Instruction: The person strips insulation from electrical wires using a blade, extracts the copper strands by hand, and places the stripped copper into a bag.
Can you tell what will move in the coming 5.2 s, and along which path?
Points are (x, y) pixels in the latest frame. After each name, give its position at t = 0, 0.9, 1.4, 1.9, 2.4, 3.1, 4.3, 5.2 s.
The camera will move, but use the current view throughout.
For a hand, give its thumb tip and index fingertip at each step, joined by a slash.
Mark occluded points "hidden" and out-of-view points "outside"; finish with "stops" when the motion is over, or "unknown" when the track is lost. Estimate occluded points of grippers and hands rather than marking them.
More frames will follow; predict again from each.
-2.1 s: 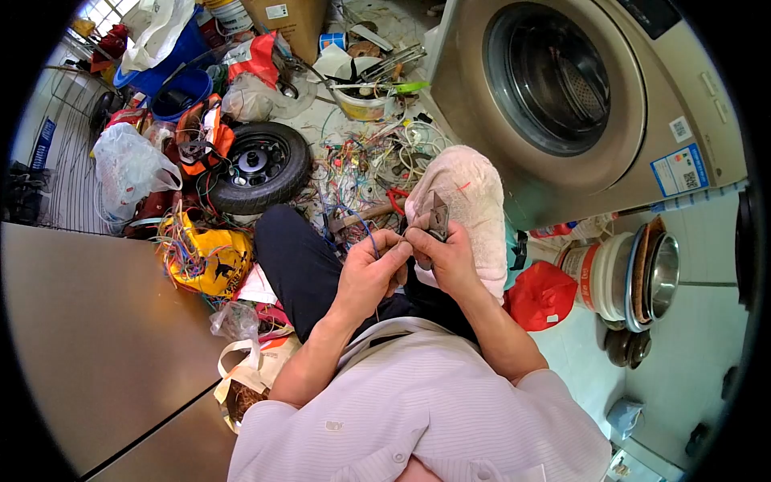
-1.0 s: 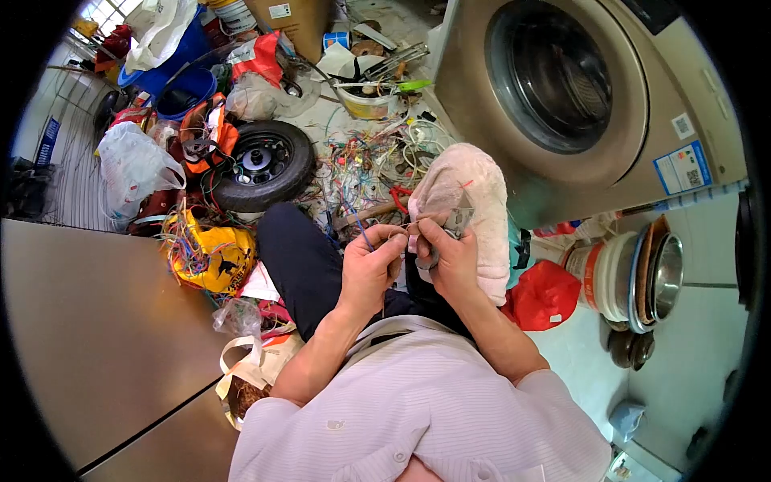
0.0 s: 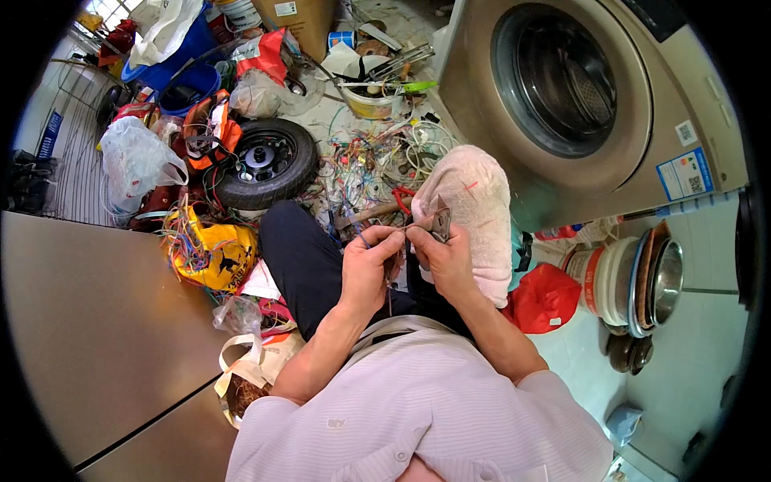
metal utility blade: (441, 223) (448, 226) (441, 229) (436, 225) (463, 206) (482, 230) (461, 217) (447, 218)
left hand: (401, 236)/(402, 236) (380, 224)/(384, 224) (384, 223)/(390, 221) (385, 225)/(391, 223) (395, 227)/(399, 228) (406, 237)/(408, 243) (406, 232)/(409, 243) (397, 226)/(402, 236)
right hand: (411, 233)/(408, 232) (429, 216)/(431, 230) (414, 229)/(411, 231) (408, 248)/(406, 235) (437, 215)/(438, 224) (462, 217)/(467, 197) (437, 227)/(433, 219) (418, 228)/(418, 231)

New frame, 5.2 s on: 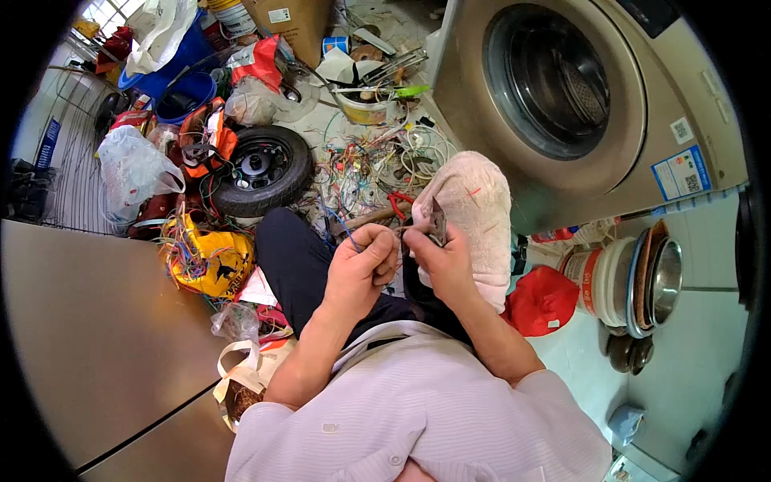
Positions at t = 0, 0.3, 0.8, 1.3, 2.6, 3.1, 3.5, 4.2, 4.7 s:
metal utility blade: (437, 224) (437, 219) (427, 214) (425, 219) (501, 231) (509, 202) (431, 229) (420, 225) (425, 224)
blue insulated wire: (349, 236) (355, 253) (371, 258) (381, 277) (274, 254) (285, 221) (351, 225) (332, 232) (333, 227)
thin copper-core wire: (400, 235) (406, 249) (407, 246) (410, 256) (359, 286) (335, 237) (392, 219) (390, 223) (387, 235)
left hand: (385, 234)/(391, 244) (402, 267)/(403, 273) (406, 264)/(411, 267) (415, 282)/(413, 282) (306, 271)/(304, 282) (311, 219)/(317, 231) (375, 214)/(391, 223) (377, 234)/(382, 240) (370, 232)/(373, 239)
right hand: (408, 236)/(409, 238) (409, 228)/(409, 232) (404, 224)/(405, 226) (398, 226)/(402, 230) (475, 261)/(481, 260) (490, 206)/(488, 206) (397, 242)/(400, 235) (421, 220)/(413, 197) (406, 231)/(407, 229)

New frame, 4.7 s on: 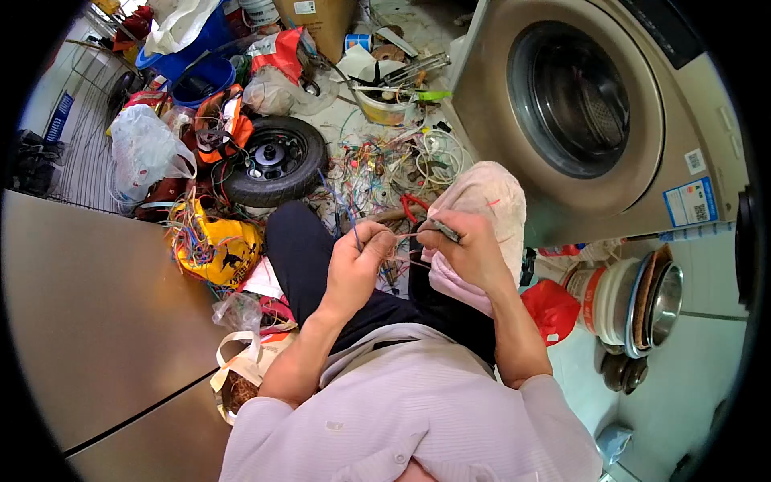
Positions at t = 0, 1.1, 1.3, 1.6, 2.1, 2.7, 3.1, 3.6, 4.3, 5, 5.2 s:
metal utility blade: (445, 230) (444, 215) (448, 218) (445, 225) (445, 222) (441, 231) (439, 223) (443, 219) (455, 207) (450, 216) (452, 221)
blue insulated wire: (353, 225) (356, 233) (360, 232) (361, 235) (373, 240) (366, 233) (371, 234) (371, 232) (385, 227) (376, 231) (362, 225)
thin copper-core wire: (406, 239) (407, 235) (409, 237) (410, 241) (414, 246) (408, 259) (410, 261) (409, 259) (425, 251) (416, 254) (413, 249)
left hand: (390, 234)/(393, 241) (393, 233)/(399, 238) (401, 238)/(406, 242) (403, 242)/(408, 244) (406, 241)/(410, 243) (392, 234)/(394, 242) (397, 233)/(400, 243) (395, 233)/(399, 245) (409, 238)/(413, 248) (404, 230)/(411, 239) (393, 222)/(402, 227)
right hand: (425, 236)/(426, 233) (415, 223)/(414, 225) (416, 229)/(417, 230) (414, 238)/(415, 239) (418, 231)/(418, 233) (413, 245)/(417, 246) (415, 235)/(420, 237) (419, 229)/(420, 235) (435, 211)/(435, 218) (425, 224)/(421, 228) (427, 226)/(423, 233)

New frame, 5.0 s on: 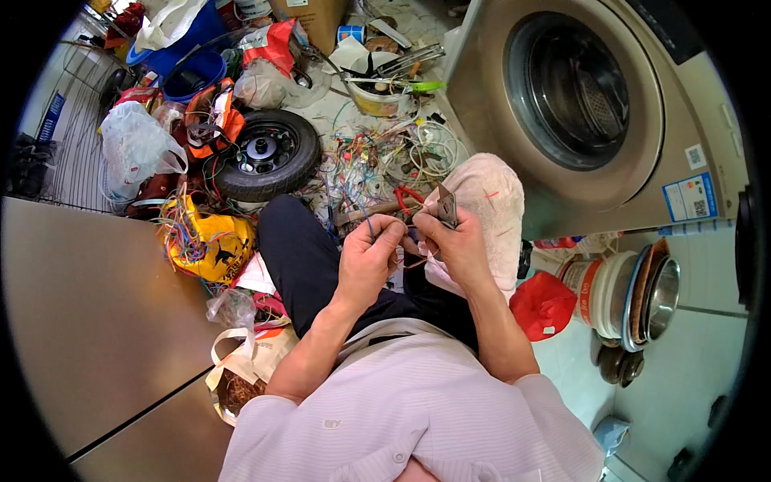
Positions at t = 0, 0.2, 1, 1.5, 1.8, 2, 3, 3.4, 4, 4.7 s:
metal utility blade: (446, 208) (448, 214) (479, 192) (407, 213) (350, 236) (322, 236) (312, 215) (328, 237) (381, 178) (365, 180)
blue insulated wire: (369, 224) (354, 218) (331, 215) (331, 219) (290, 247) (240, 268) hidden hidden (291, 271) (187, 278)
thin copper-core wire: (411, 248) (408, 243) (375, 215) (371, 224) (318, 246) (287, 266) (237, 427) hidden hidden hidden
left hand: (398, 223)/(405, 232) (387, 215)/(396, 221) (353, 208)/(362, 219) (371, 231)/(379, 229) (317, 249)/(321, 251) (266, 264)/(271, 266) (224, 427)/(227, 422) (189, 431)/(183, 418) (322, 291)/(335, 295) (193, 263)/(203, 263)
right hand: (419, 217)/(416, 221) (421, 219)/(418, 226) (460, 190)/(451, 201) (376, 219)/(379, 228) (324, 244)/(325, 241) (299, 254)/(306, 260) (291, 230)/(300, 238) (304, 245)/(311, 253) (351, 187)/(354, 199) (347, 178)/(346, 184)

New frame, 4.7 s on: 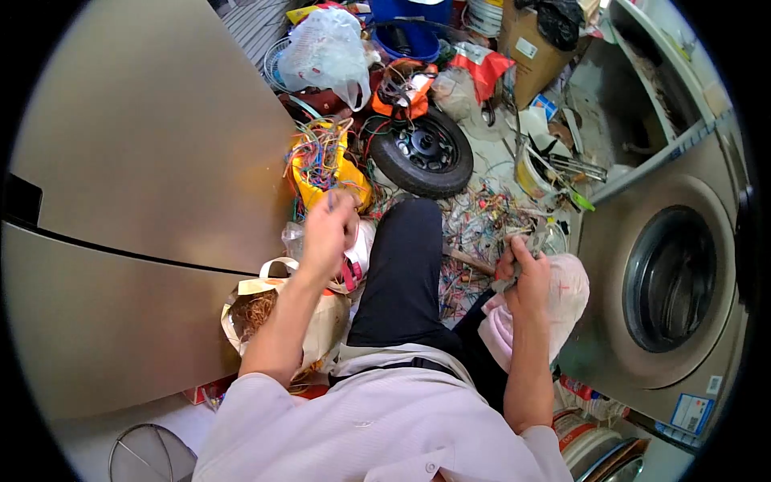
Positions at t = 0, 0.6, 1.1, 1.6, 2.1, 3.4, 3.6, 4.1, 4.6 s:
metal utility blade: (528, 249) (492, 237) (524, 277) (598, 278) (621, 304) (581, 319) (565, 327) (559, 326) (578, 335)
blue insulated wire: (331, 201) (451, 208) (484, 286) (533, 308) (579, 302) (569, 283) (564, 270) (569, 294) (542, 267)
left hand: (349, 195)/(356, 202) (450, 240)/(442, 239) (480, 293)/(476, 294) (502, 323)/(496, 324) (561, 311)/(560, 312) (551, 295)/(543, 305) (549, 286)/(544, 296) (543, 309)/(546, 305) (536, 275)/(537, 277)
right hand: (517, 238)/(512, 241) (473, 238)/(466, 230) (510, 264)/(505, 267) (587, 266)/(584, 275) (619, 312)/(615, 302) (571, 321)/(585, 306) (554, 324)/(568, 309) (548, 320)/(560, 313) (566, 321)/(568, 323)

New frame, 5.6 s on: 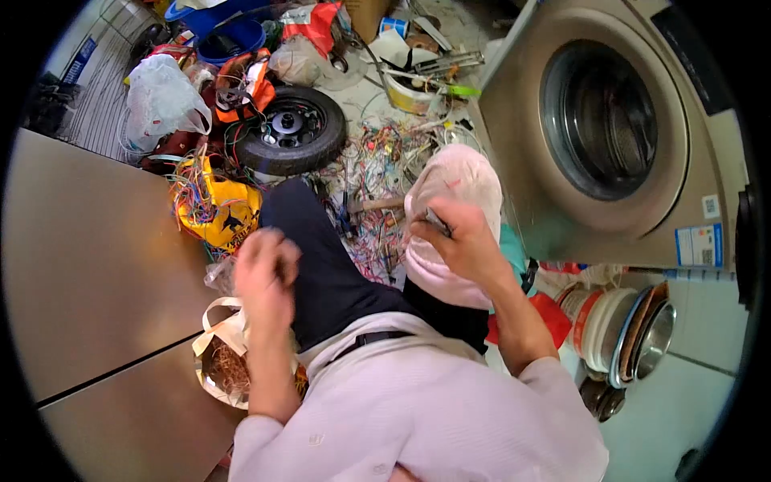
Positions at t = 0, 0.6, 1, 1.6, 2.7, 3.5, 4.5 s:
metal utility blade: (436, 222) (570, 187) (518, 195) (475, 206) (468, 199) (481, 189) (481, 194)
blue insulated wire: hidden (462, 189) (488, 200) (478, 179) (459, 197) (479, 170) (479, 180)
left hand: (269, 234)/(277, 231) (446, 224)/(449, 224) (460, 211)/(465, 207) (454, 201)/(446, 203) (426, 230)/(424, 231) (457, 195)/(450, 191) (444, 214)/(443, 213)
right hand: (416, 227)/(422, 224) (544, 167)/(539, 176) (510, 214)/(519, 191) (473, 217)/(477, 197) (468, 211)/(473, 195) (482, 199)/(485, 181) (481, 205)/(485, 189)

